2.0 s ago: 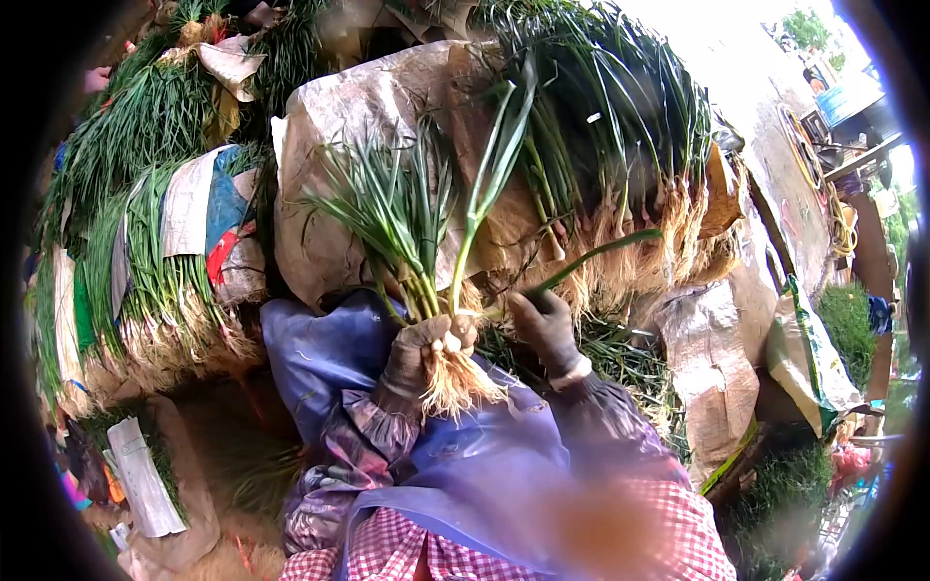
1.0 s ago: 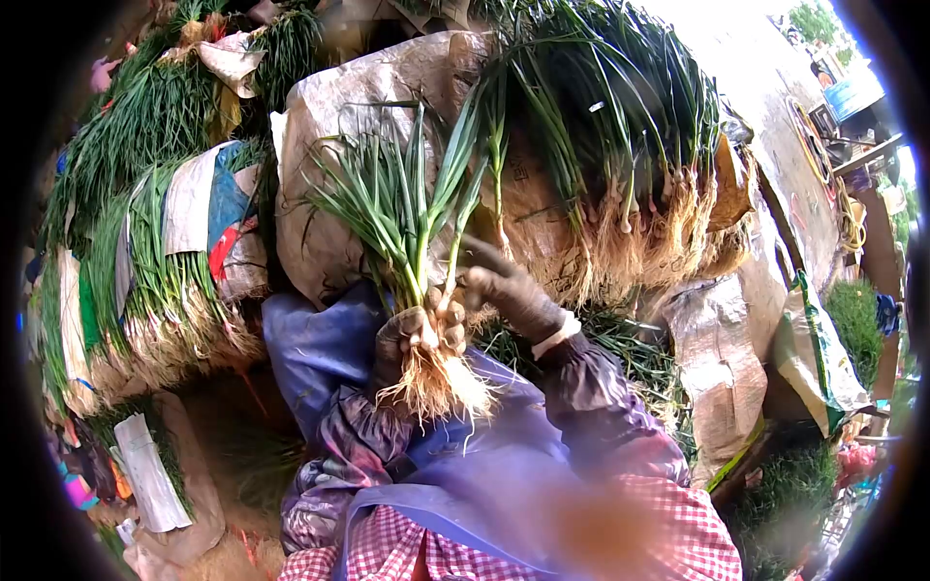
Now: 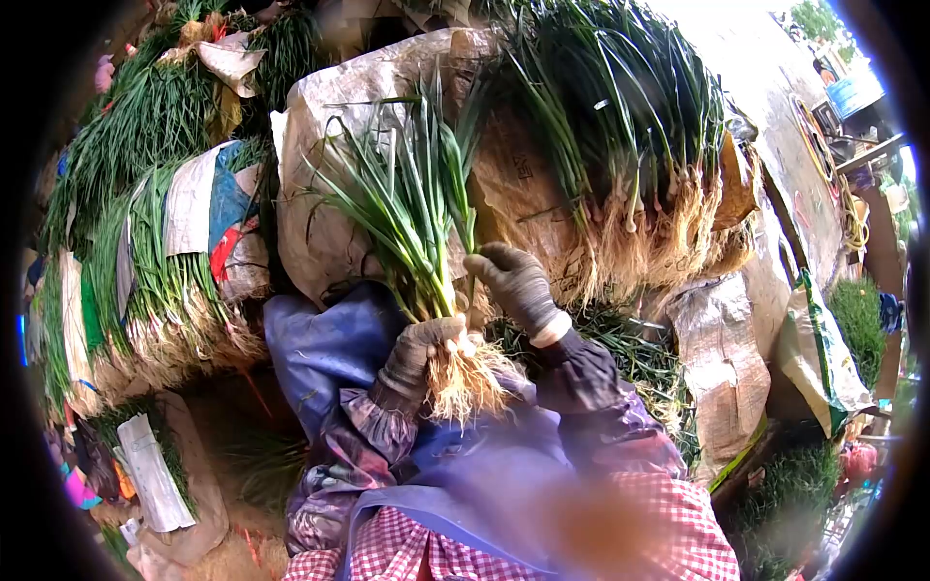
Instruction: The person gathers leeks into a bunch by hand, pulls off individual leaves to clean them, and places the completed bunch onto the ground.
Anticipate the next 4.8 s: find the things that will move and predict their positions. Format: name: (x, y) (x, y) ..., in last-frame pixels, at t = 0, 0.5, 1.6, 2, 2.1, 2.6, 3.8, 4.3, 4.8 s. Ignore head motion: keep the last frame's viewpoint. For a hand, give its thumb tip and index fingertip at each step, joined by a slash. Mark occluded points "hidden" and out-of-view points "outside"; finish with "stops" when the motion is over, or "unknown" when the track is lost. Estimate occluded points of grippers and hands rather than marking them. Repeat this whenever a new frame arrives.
left hand: (454, 319)/(469, 321) (426, 326)/(444, 330) (453, 328)/(465, 326) (449, 332)/(469, 318) (448, 334)/(470, 321) (449, 321)/(462, 324) (436, 324)/(447, 324) (433, 325)/(456, 320) (432, 323)/(459, 317)
right hand: (471, 260)/(471, 259) (549, 265)/(561, 250) (474, 267)/(488, 263) (533, 323)/(539, 317) (519, 287)/(531, 280) (481, 283)/(490, 279) (514, 327)/(512, 324) (477, 286)/(482, 290) (580, 256)/(592, 251)

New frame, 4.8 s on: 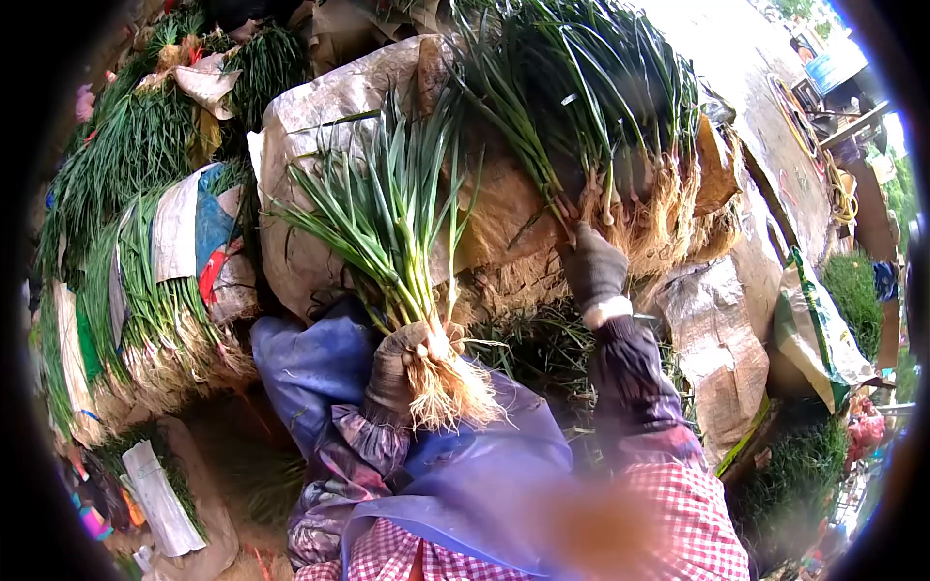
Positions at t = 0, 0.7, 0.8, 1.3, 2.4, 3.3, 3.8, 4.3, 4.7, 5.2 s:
single leek: hidden (526, 174) (526, 174) (526, 174) (526, 174) (526, 174) (449, 259) (444, 252) hidden hidden
right hand: (559, 253)/(570, 247) (468, 260)/(474, 256) (517, 209)/(530, 214) (541, 264)/(538, 276) (440, 295)/(431, 293) (521, 293)/(529, 280) (457, 283)/(454, 278) (501, 320)/(510, 303) (484, 313)/(481, 305) (502, 312)/(496, 309)

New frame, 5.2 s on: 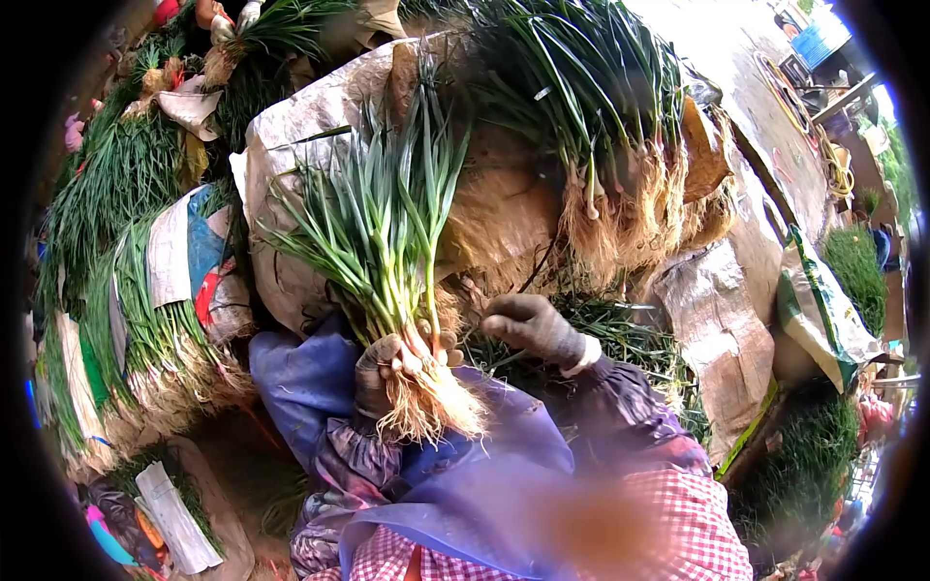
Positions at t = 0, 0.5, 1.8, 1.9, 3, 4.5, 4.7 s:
bunch of leeks: (395, 286) (397, 290) (401, 271) (406, 269) (396, 277) stops
left hand: (388, 340)/(422, 325) (390, 333)/(410, 343) (407, 326)/(440, 315) (406, 325)/(442, 312) (399, 315)/(421, 325) (410, 329)/(432, 328) (393, 333)/(415, 330)
right hand: (484, 318)/(480, 315) (448, 323)/(437, 308) (552, 197)/(559, 195) (574, 180)/(591, 178) (511, 220)/(517, 213) (532, 260)/(523, 278) (527, 277)/(534, 282)

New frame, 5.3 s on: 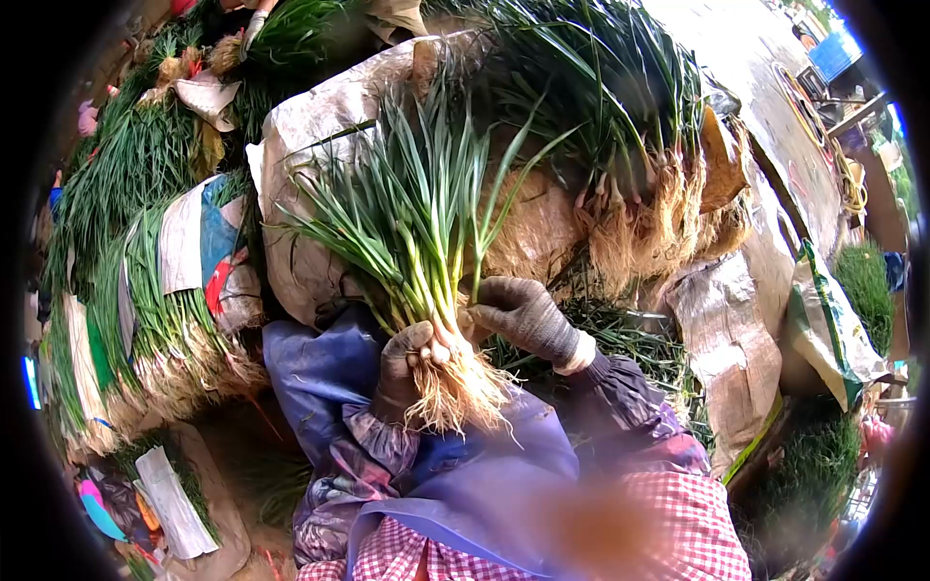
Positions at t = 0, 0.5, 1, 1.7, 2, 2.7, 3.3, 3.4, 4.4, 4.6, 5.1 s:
left hand: (419, 325)/(425, 344) (422, 321)/(442, 318) (422, 327)/(433, 337) (420, 329)/(431, 342) (415, 331)/(427, 345) (417, 324)/(447, 319) (406, 327)/(428, 333) (407, 326)/(425, 337) (395, 327)/(408, 344) (394, 325)/(403, 348) (388, 328)/(415, 314)
right hand: (475, 310)/(471, 296) (512, 235)/(507, 249) (461, 292)/(460, 297) (588, 177)/(610, 170) (565, 173)/(582, 173) (511, 319)/(508, 284) (558, 358)/(554, 338) (566, 307)/(563, 285) (525, 173)/(521, 171) (462, 225)/(464, 219) (533, 263)/(531, 266)

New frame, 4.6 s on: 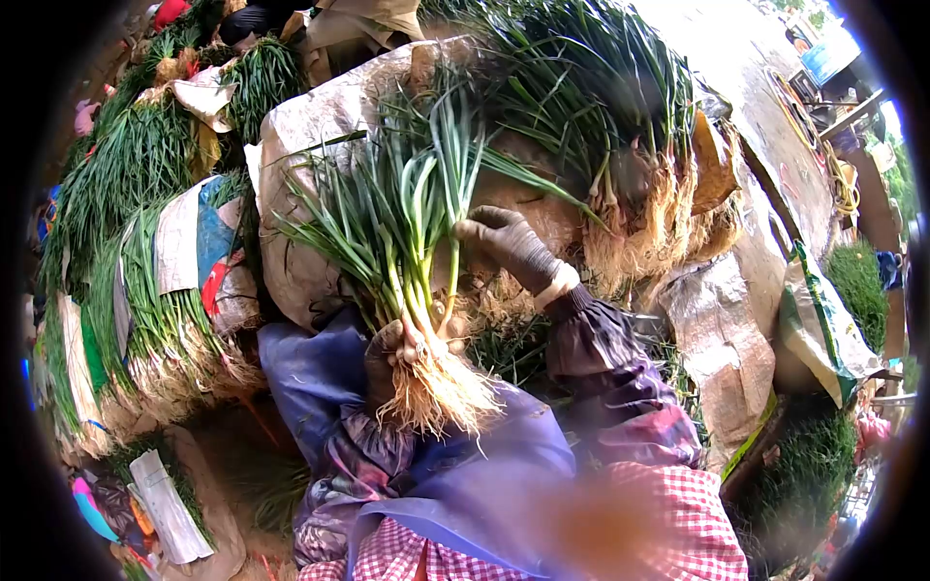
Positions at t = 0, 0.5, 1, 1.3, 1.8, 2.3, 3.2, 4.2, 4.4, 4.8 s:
single leek: (545, 184) (545, 184) (545, 184) (545, 184) (545, 184) (522, 183) hidden hidden hidden hidden
left hand: (393, 323)/(402, 346) (387, 327)/(413, 313) (395, 319)/(421, 326) (390, 325)/(402, 347) (390, 327)/(404, 347) (401, 326)/(413, 343) stops
right hand: (460, 224)/(461, 220) (530, 261)/(528, 265) (476, 308)/(482, 263) (534, 322)/(529, 304) (569, 258)/(563, 251) (548, 206)/(554, 199) (465, 283)/(482, 279) (581, 196)/(598, 200) (586, 170)/(608, 175) (488, 284)/(499, 282)

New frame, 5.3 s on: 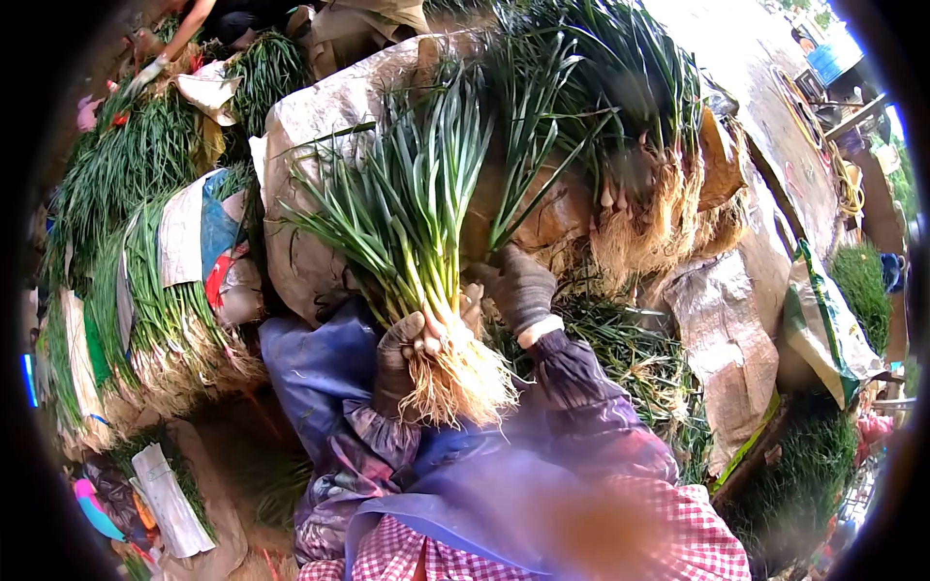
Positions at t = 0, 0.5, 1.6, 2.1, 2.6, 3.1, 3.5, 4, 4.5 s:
left hand: (414, 314)/(423, 332) (410, 314)/(425, 330) (410, 315)/(421, 331) (404, 315)/(419, 332) (433, 298)/(446, 320) (399, 317)/(435, 308) (406, 316)/(422, 333) (399, 316)/(417, 336) (389, 318)/(439, 292)
right hand: (482, 270)/(500, 263) (465, 256)/(470, 259) (517, 357)/(525, 342) (532, 241)/(514, 235) (471, 247)/(467, 237) (567, 248)/(570, 273) (593, 208)/(611, 207) (512, 273)/(527, 260) (464, 278)/(459, 258)

